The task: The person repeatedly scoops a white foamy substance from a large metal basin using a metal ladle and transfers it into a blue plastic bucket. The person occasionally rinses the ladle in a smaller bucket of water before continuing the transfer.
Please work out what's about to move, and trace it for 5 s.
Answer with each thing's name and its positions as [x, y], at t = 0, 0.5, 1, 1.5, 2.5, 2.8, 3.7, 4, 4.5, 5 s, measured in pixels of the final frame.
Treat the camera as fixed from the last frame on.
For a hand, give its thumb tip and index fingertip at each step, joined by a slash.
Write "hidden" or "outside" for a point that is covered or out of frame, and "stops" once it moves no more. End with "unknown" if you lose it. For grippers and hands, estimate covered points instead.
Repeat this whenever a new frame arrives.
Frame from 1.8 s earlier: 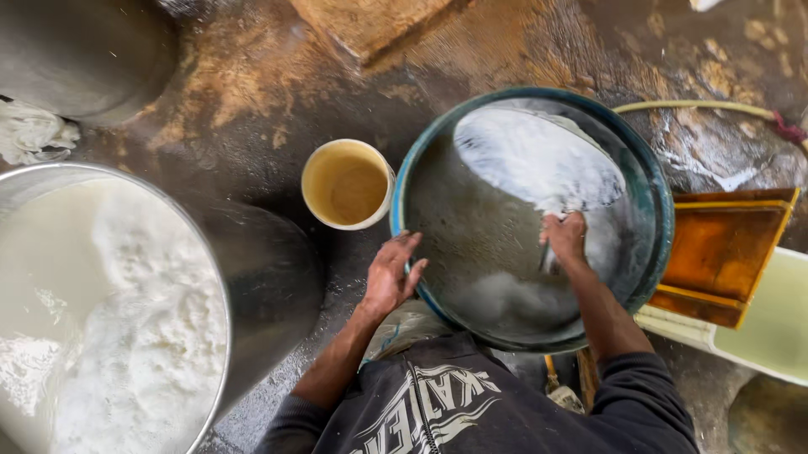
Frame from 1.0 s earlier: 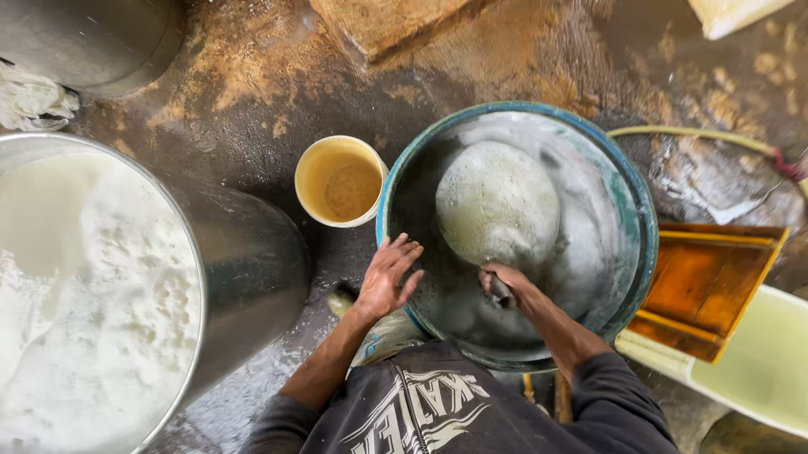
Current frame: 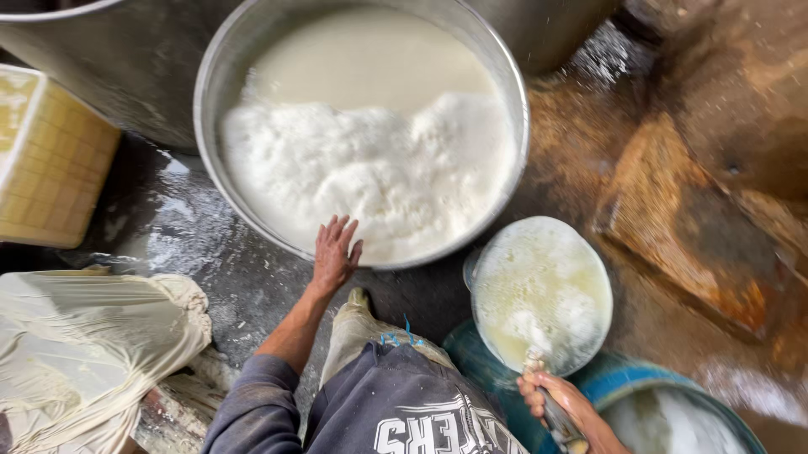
wide metal ladle with short handle: [542, 300] [434, 195] [613, 217] outside outside [618, 378] [485, 160] [645, 274] outside outside
left hand: [360, 243]/[355, 221] [355, 234]/[344, 211] [405, 244]/[402, 218] [612, 416]/[645, 410] [558, 354]/[576, 329] [437, 266]/[437, 237] [367, 227]/[359, 202] [490, 260]/[500, 234] [608, 429]/[643, 425] [597, 421]/[623, 415]
right hand: [533, 377]/[522, 388] [444, 253]/[447, 258] [575, 272]/[570, 276] outside outside [558, 410]/[552, 420] [493, 223]/[493, 229] [589, 291]/[587, 301] outside outside

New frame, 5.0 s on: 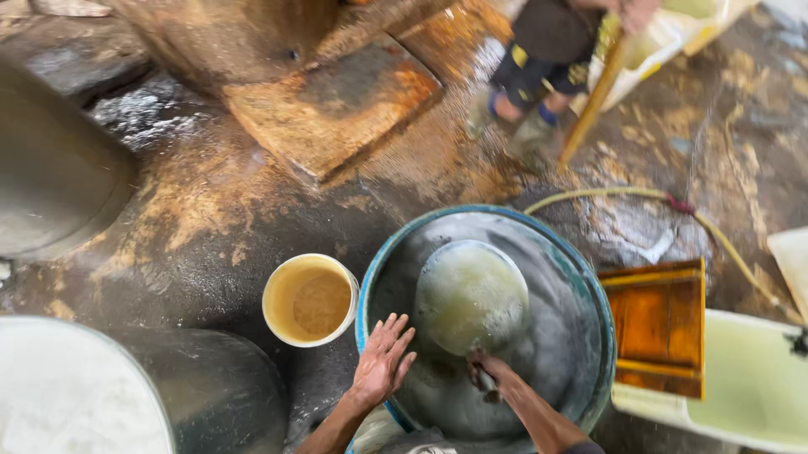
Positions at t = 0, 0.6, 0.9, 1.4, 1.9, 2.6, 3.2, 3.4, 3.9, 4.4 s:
wide metal ladle with short handle: [472, 300] [424, 292] [295, 338] [143, 395] outside outside outside outside outside outside
left hand: [413, 356]/[412, 329] [250, 438]/[224, 426] outside outside outside outside outside outside outside outside
right hand: [465, 354]/[469, 362] [441, 349]/[448, 359] [349, 382]/[355, 394] [216, 407]/[220, 406] outside outside outside outside [75, 399]/[76, 392] outside

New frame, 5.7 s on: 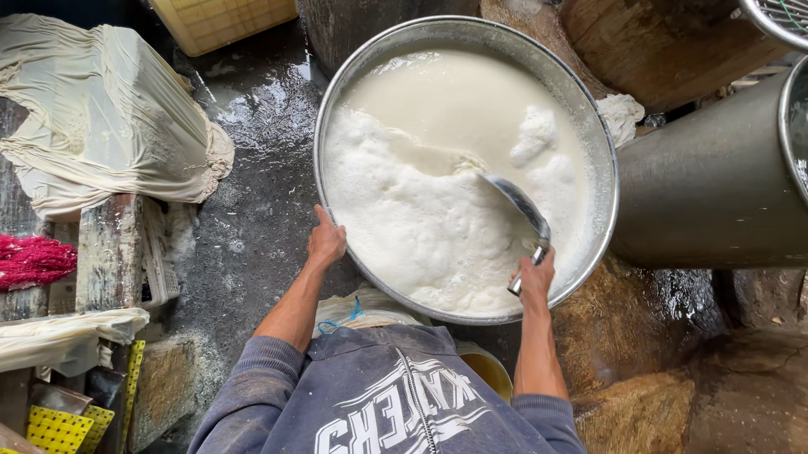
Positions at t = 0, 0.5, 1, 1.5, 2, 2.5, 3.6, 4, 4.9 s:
wide metal ladle with short handle: [520, 208] [533, 202] [490, 94] [447, 135] [523, 185] [543, 234] [447, 117] [499, 160] [538, 217]
left hand: [342, 229]/[311, 204] [345, 230]/[314, 206] [341, 241]/[310, 219] [338, 243]/[305, 222] [344, 229]/[313, 206] [348, 231]/[318, 207] [339, 242]/[308, 219] [347, 237]/[318, 213] [356, 243]/[329, 218]
right hand: [519, 257]/[537, 244] [516, 252]/[515, 255] [495, 140]/[497, 137] [469, 167]/[485, 135] [529, 222]/[562, 197] [535, 280]/[550, 269] [471, 149]/[484, 123] [510, 193]/[532, 166] [526, 266]/[533, 260]

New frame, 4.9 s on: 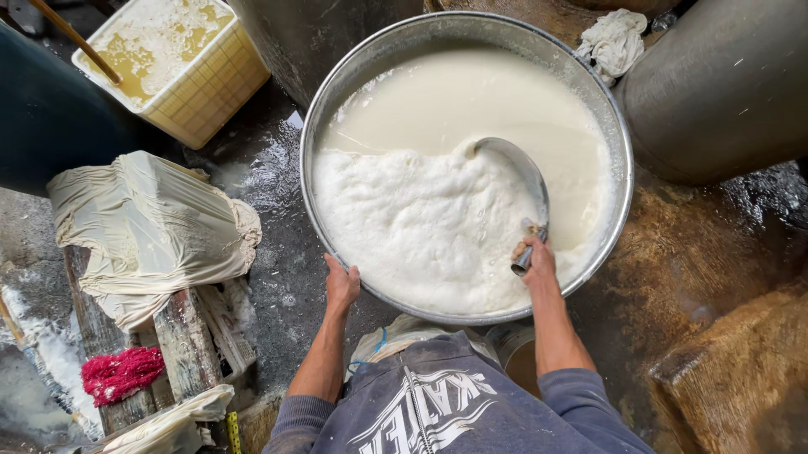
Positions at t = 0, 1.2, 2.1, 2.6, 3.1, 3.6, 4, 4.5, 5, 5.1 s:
wide metal ladle with short handle: [520, 183] [435, 147] [530, 200] [469, 117] [385, 121] [448, 156] [484, 210] [461, 290] outside outside
left hand: [354, 268]/[323, 254] [344, 277]/[311, 265] [352, 264]/[322, 249] [346, 272]/[315, 258] [341, 275]/[309, 263] [343, 269]/[312, 255] [350, 277]/[349, 276] [352, 275]/[349, 273] [376, 303]/[386, 320] [429, 360]/[429, 365]
right hand: [525, 236]/[532, 228] [460, 171]/[468, 137] [534, 250]/[545, 238] [477, 161]/[477, 164] [421, 143]/[427, 117] [470, 183]/[483, 154] [490, 239]/[513, 212] [475, 337]/[509, 307] outside outside

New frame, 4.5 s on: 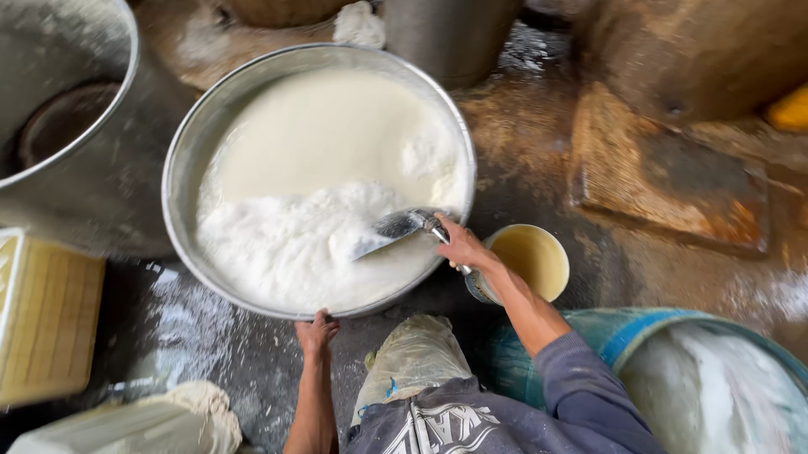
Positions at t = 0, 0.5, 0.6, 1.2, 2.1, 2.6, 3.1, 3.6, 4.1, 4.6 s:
wide metal ladle with short handle: [401, 230] [672, 281] [714, 326] [707, 451] [695, 397] [542, 288] [398, 232] [473, 184] [775, 401] [690, 440]
left hand: [323, 308]/[319, 311] [360, 306]/[379, 313] [431, 301]/[436, 308] [657, 438]/[669, 418] [510, 317]/[505, 290] [349, 278]/[329, 261] [346, 274]/[325, 257] [390, 264]/[372, 241] [655, 380]/[681, 353] [654, 395]/[676, 363]
right hand: [439, 247]/[440, 210] [666, 330]/[674, 332] [681, 368]/[677, 367] outside outside [559, 358]/[558, 370] [436, 280]/[441, 284] [504, 236]/[507, 238] [717, 433]/[715, 432] [642, 453]/[634, 451]

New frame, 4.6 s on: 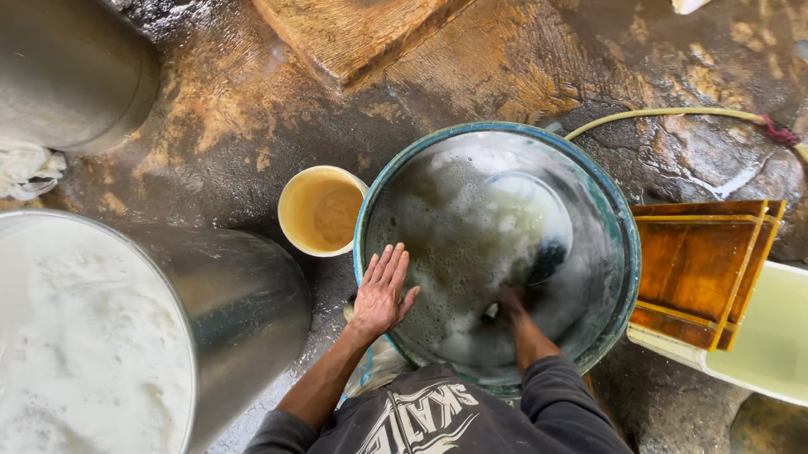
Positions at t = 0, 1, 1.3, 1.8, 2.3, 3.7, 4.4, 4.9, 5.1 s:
wide metal ladle with short handle: [518, 233] [431, 229] [321, 270] [164, 342] [153, 270] [474, 246] [311, 254] [153, 340] [119, 333]
left hand: [417, 288]/[404, 252] [212, 368]/[172, 364] [165, 444]/[124, 453] [159, 450]/outside [173, 425]/[129, 433] [392, 316]/[375, 282] [163, 441]/[121, 450] [159, 445]/[129, 450] [158, 443]/[131, 444]
right hand: [501, 277]/[497, 280] [471, 297]/[475, 306] [380, 317]/[387, 328] [235, 355]/[240, 357] [226, 289]/[228, 285] [471, 289]/[473, 291] [324, 295]/[328, 287] [150, 320]/[149, 306] [92, 320]/[86, 303]

